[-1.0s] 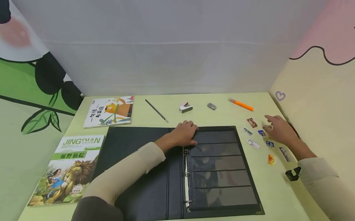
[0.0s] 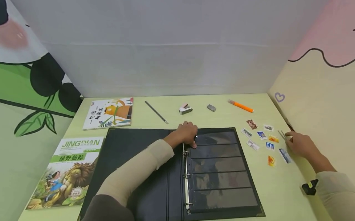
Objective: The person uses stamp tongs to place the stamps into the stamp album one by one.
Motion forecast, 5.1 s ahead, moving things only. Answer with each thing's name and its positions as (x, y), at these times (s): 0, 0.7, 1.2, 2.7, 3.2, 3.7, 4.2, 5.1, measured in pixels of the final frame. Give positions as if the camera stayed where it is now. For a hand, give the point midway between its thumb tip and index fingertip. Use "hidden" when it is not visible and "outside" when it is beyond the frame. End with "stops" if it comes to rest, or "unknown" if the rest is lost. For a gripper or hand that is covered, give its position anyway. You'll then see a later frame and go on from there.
metal stamp tongs: (283, 136) (274, 128) (253, 126) (236, 117) (209, 122) (206, 133) (204, 135) (257, 121)
white and gray-green stamp: (247, 133) (247, 133) (247, 133) (233, 122) (206, 128) (205, 140) stops
right hand: (280, 138) (267, 131) (248, 128) (233, 118) (206, 123) (201, 132) (199, 133) (253, 122)

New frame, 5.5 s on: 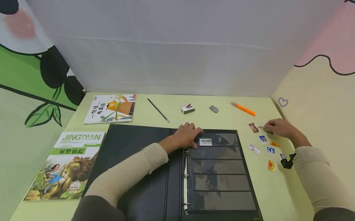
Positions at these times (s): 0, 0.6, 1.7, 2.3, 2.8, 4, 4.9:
metal stamp tongs: (262, 127) (260, 127) (255, 130) (250, 123) (246, 123) (247, 125) (248, 130)
reddish-brown stamp: (254, 128) (250, 129) (245, 129) (242, 128) (242, 128) (244, 133) (244, 137)
right hand: (258, 128) (256, 127) (251, 131) (246, 124) (243, 124) (243, 123) (243, 129)

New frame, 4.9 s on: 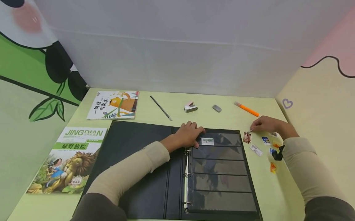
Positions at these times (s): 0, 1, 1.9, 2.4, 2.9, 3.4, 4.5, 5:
metal stamp tongs: (251, 131) (230, 118) (225, 133) (233, 127) (258, 142) (263, 147) (255, 136) (239, 134)
reddish-brown stamp: (247, 138) (225, 126) (224, 140) stops
pale pink-white stamp: (256, 150) (256, 150) (256, 150) (256, 150) (256, 150) (256, 150) (249, 141) (233, 139)
left hand: (198, 138) (198, 138) (197, 138) (197, 138) (196, 150) stops
right hand: (245, 129) (226, 117) (221, 130) (229, 126) (253, 140) (259, 145) (252, 136) (235, 133)

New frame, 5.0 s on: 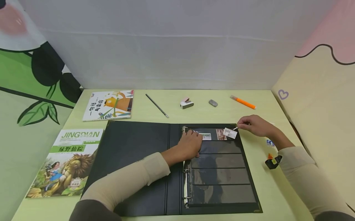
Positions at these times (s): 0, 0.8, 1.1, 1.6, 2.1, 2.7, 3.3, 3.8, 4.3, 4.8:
metal stamp tongs: (236, 128) (222, 126) (216, 129) (209, 141) (206, 141) (233, 130) (267, 135) (269, 133) (255, 129) (228, 135)
pale pink-white stamp: (230, 133) (216, 131) (210, 135) (205, 148) stops
dark blue stamp with white border: (263, 132) (263, 132) (263, 132) (263, 132) (263, 132) (263, 132) (263, 132) (262, 129) (246, 128) (221, 137)
right hand: (232, 127) (218, 125) (211, 128) (204, 138) (201, 139) (229, 129) (264, 136) (266, 134) (252, 129) (226, 133)

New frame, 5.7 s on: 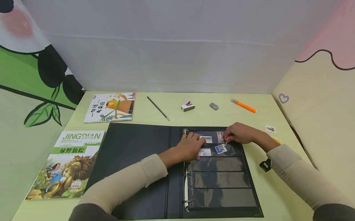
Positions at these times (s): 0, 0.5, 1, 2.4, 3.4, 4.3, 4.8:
metal stamp tongs: (226, 143) (226, 142) (223, 144) (252, 134) (278, 146) (270, 144) (268, 140)
bright blue stamp with white motif: (272, 147) (272, 147) (272, 147) (272, 147) (270, 148) (264, 149) (261, 145)
left hand: (198, 150) (198, 150) (198, 149) (195, 162) stops
right hand: (221, 140) (221, 139) (219, 141) (249, 134) (274, 145) (266, 144) (264, 140)

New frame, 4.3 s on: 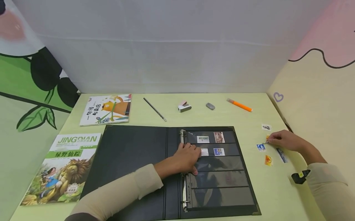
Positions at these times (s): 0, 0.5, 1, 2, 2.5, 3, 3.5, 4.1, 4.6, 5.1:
metal stamp tongs: (266, 142) (264, 138) (232, 136) (209, 157) (208, 158) (234, 145) (271, 140) (283, 137) (276, 137) (277, 138)
bright blue stamp with white motif: (261, 147) (258, 143) (226, 142) (204, 165) stops
right hand: (262, 142) (260, 139) (229, 135) (204, 155) (204, 154) (230, 142) (267, 140) (279, 136) (272, 137) (273, 138)

